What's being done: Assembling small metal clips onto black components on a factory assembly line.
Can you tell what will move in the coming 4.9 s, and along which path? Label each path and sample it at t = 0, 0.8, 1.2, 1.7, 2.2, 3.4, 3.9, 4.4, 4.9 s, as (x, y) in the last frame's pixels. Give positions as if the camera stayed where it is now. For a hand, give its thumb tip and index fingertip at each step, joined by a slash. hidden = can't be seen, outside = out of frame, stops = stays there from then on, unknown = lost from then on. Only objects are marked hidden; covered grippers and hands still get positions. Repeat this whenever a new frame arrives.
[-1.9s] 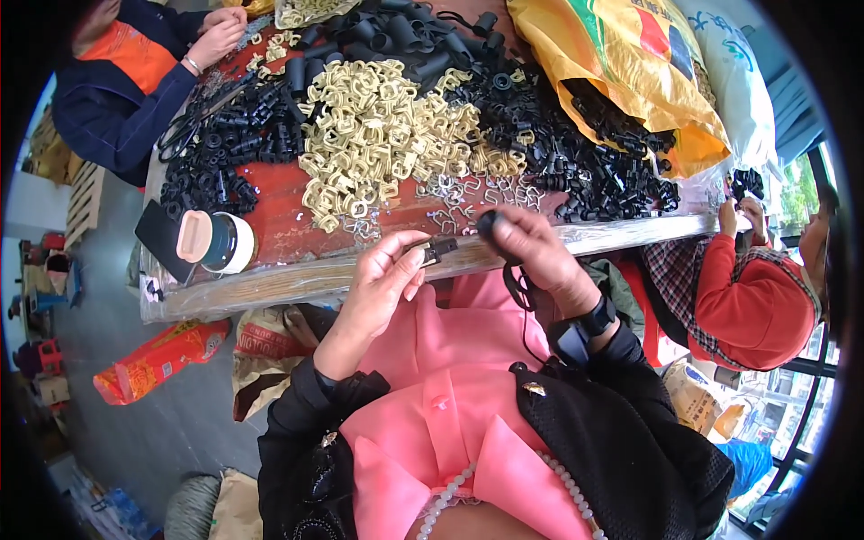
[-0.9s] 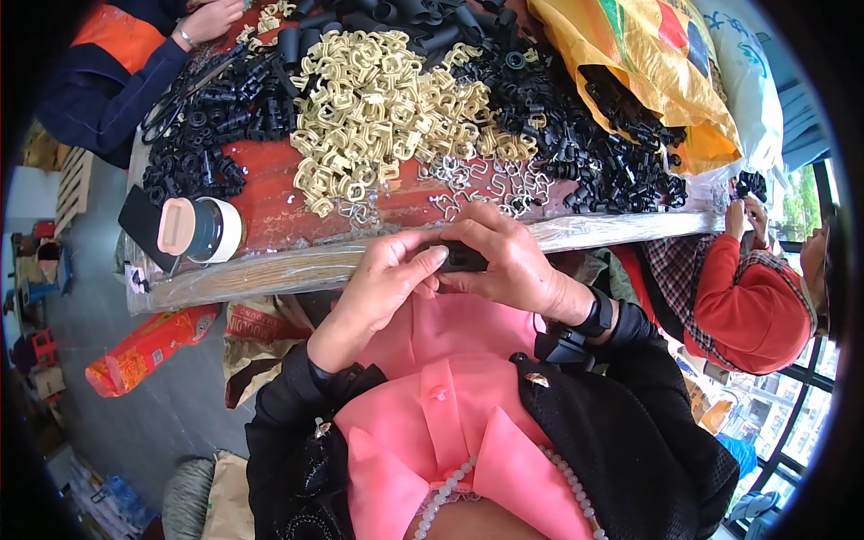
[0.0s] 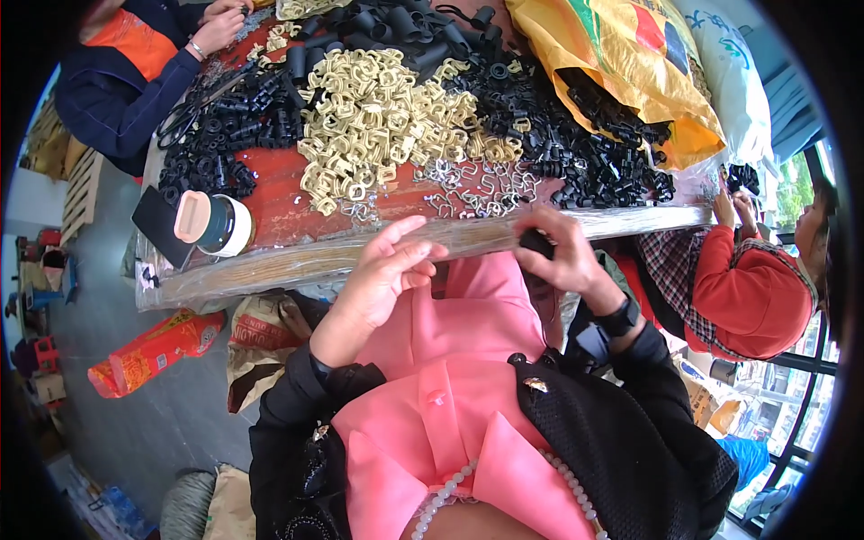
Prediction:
black plastic component with stem: hidden (499, 128) (434, 239) (386, 229) (386, 228) (415, 238) (424, 240) (421, 236) (431, 239)
silver wire clip: hidden hidden hidden hidden hidden hidden hidden (458, 186) (448, 237)
left hand: (420, 246)/(427, 223) (442, 219)/(443, 207) (423, 225)/(439, 228) (376, 235)/(387, 230) (372, 233)/(387, 227) (404, 248)/(424, 244) (403, 241)/(424, 239) (401, 242)/(419, 234) (406, 241)/(428, 224)
right hand: (520, 257)/(524, 233) (504, 143)/(501, 119) (452, 232)/(432, 213) (421, 186)/(422, 180) (428, 186)/(429, 179) (425, 258)/(424, 251) (469, 199)/(467, 190) (465, 190)/(464, 190) (435, 229)/(419, 228)

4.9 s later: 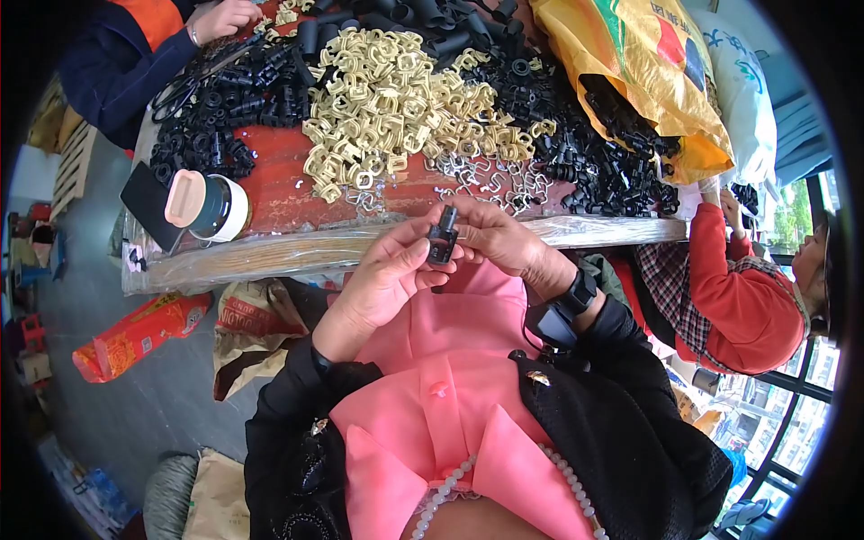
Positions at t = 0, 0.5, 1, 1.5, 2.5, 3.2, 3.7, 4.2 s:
black plastic component with stem: (443, 236) (430, 224) (412, 199) (412, 192) (441, 230) (435, 235) stops
silver wire clip: (459, 235) (447, 221) hidden hidden hidden hidden hidden hidden
left hand: (418, 237)/(441, 221) (412, 231)/(434, 224) (393, 213)/(417, 199) (395, 204)/(416, 189) (423, 233)/(434, 226) (421, 238)/(434, 233) unknown
right hand: (447, 226)/(430, 222) (458, 225)/(451, 214) (426, 262)/(429, 253) (424, 245)/(426, 239) (451, 251)/(445, 239) (446, 250)/(444, 243) (443, 247)/(444, 240) (447, 235)/(446, 224)

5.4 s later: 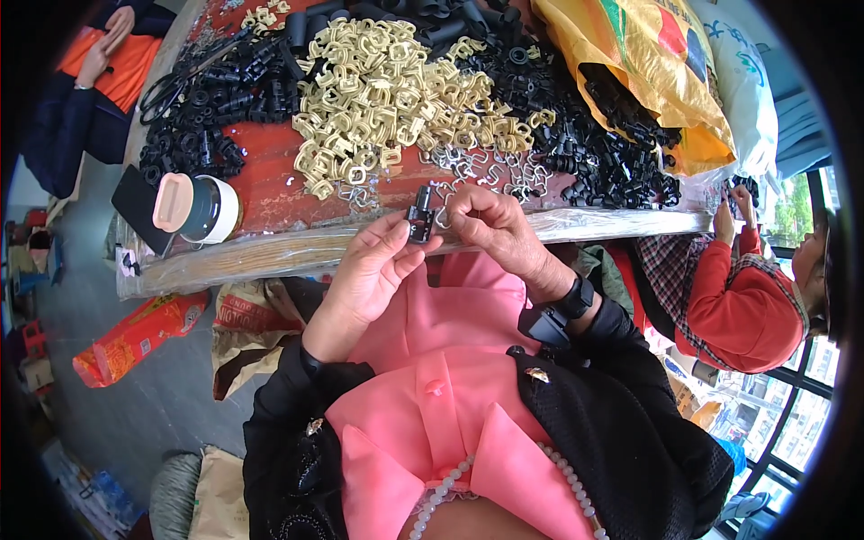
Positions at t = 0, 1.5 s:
right hand: (456, 221)/(457, 225) (427, 234)/(438, 217)

